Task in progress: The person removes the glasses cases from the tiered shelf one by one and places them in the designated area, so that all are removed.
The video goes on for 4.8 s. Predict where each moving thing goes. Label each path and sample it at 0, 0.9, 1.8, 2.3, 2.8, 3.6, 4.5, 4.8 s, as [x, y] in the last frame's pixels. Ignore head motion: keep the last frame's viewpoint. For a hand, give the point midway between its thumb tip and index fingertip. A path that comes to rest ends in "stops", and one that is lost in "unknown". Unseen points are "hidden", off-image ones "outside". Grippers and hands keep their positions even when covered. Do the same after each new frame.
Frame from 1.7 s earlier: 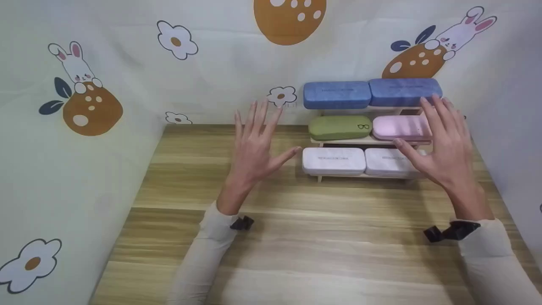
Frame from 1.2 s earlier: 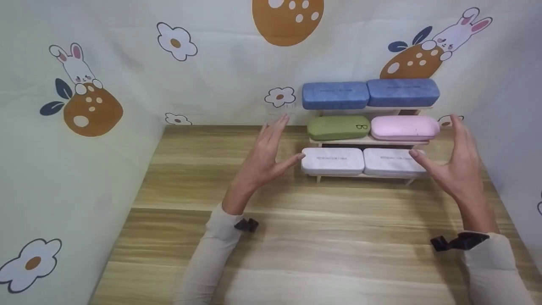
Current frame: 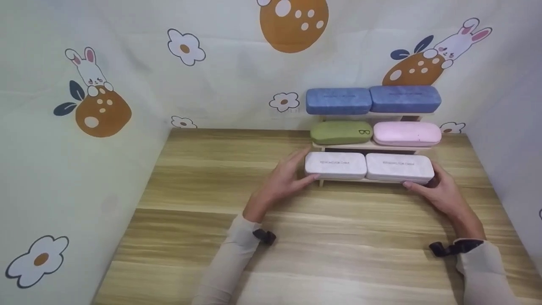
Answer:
white glasses case: [335, 164] [335, 165] [329, 164] [322, 164] [307, 153] [278, 134] [278, 147] [280, 144]
left hand: [312, 163] [311, 164] [305, 166] [299, 164] [282, 153] [252, 139] [258, 147] [259, 144]

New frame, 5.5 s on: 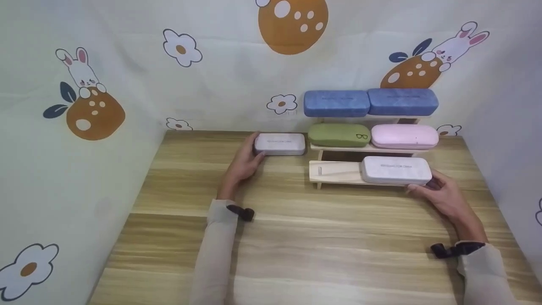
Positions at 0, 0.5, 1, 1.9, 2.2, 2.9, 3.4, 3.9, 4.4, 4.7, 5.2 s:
left hand: [258, 144] [261, 143] [261, 143] [252, 131] [268, 127] [323, 149] [352, 170] [360, 171] [368, 169] stops

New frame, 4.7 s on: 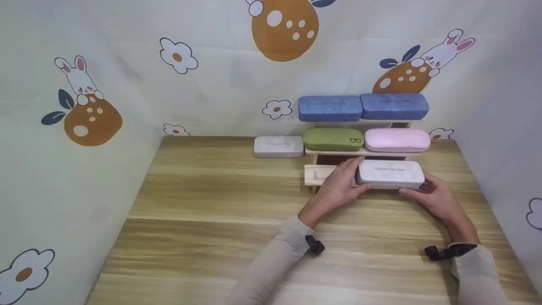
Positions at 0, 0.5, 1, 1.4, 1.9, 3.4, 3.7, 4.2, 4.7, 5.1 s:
white glasses case: [390, 173] [388, 173] [387, 174] [384, 176] [369, 177] [290, 146] [275, 145] [261, 145] [248, 143] [241, 144]
left hand: [364, 173] [363, 173] [361, 173] [356, 176] [340, 177] [261, 152] [248, 150] [235, 150] [225, 149] [218, 149]

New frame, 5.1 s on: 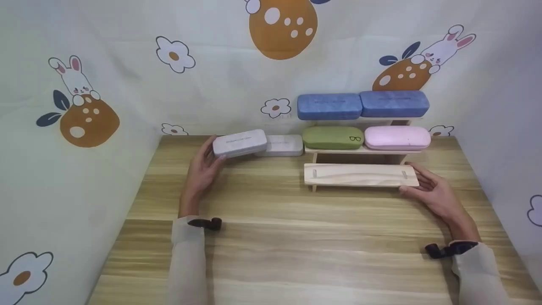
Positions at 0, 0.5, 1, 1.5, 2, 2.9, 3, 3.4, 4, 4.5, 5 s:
white glasses case: [240, 143] [226, 143] [225, 148] [222, 147] [225, 146] stops
left hand: [217, 148] [203, 148] [201, 152] [199, 152] [201, 149] [204, 149] [204, 149] [212, 139] [261, 131] [293, 136] [307, 137]

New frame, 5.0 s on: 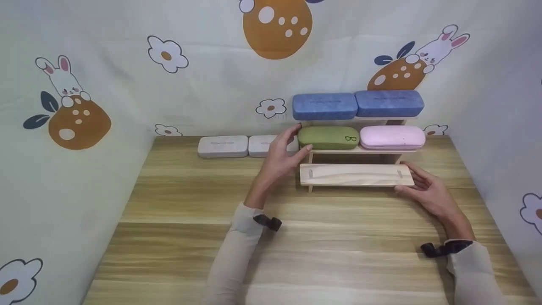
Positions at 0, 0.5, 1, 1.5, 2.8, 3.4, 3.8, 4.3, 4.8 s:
green glasses case: [329, 137] [328, 137] [328, 137] [328, 138] [312, 137] [295, 139] [282, 143] [275, 145] [270, 149]
left hand: [303, 138] [306, 137] [306, 139] [306, 140] [289, 139] [272, 143] [259, 147] [253, 149] [249, 152]

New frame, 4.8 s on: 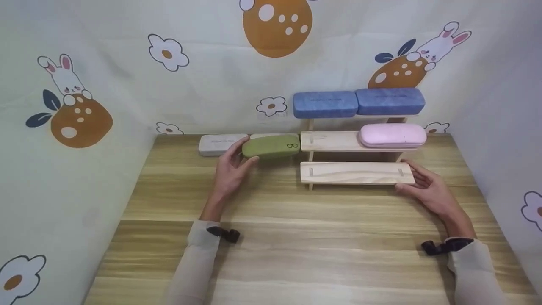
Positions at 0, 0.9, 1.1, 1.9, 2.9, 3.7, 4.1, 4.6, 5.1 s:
green glasses case: [271, 147] [274, 161] [274, 162] [274, 162] [273, 162] [284, 166] stops
left hand: [250, 150] [258, 160] [257, 162] [255, 164] [253, 163] [265, 152] [287, 154] [305, 152] [326, 147]

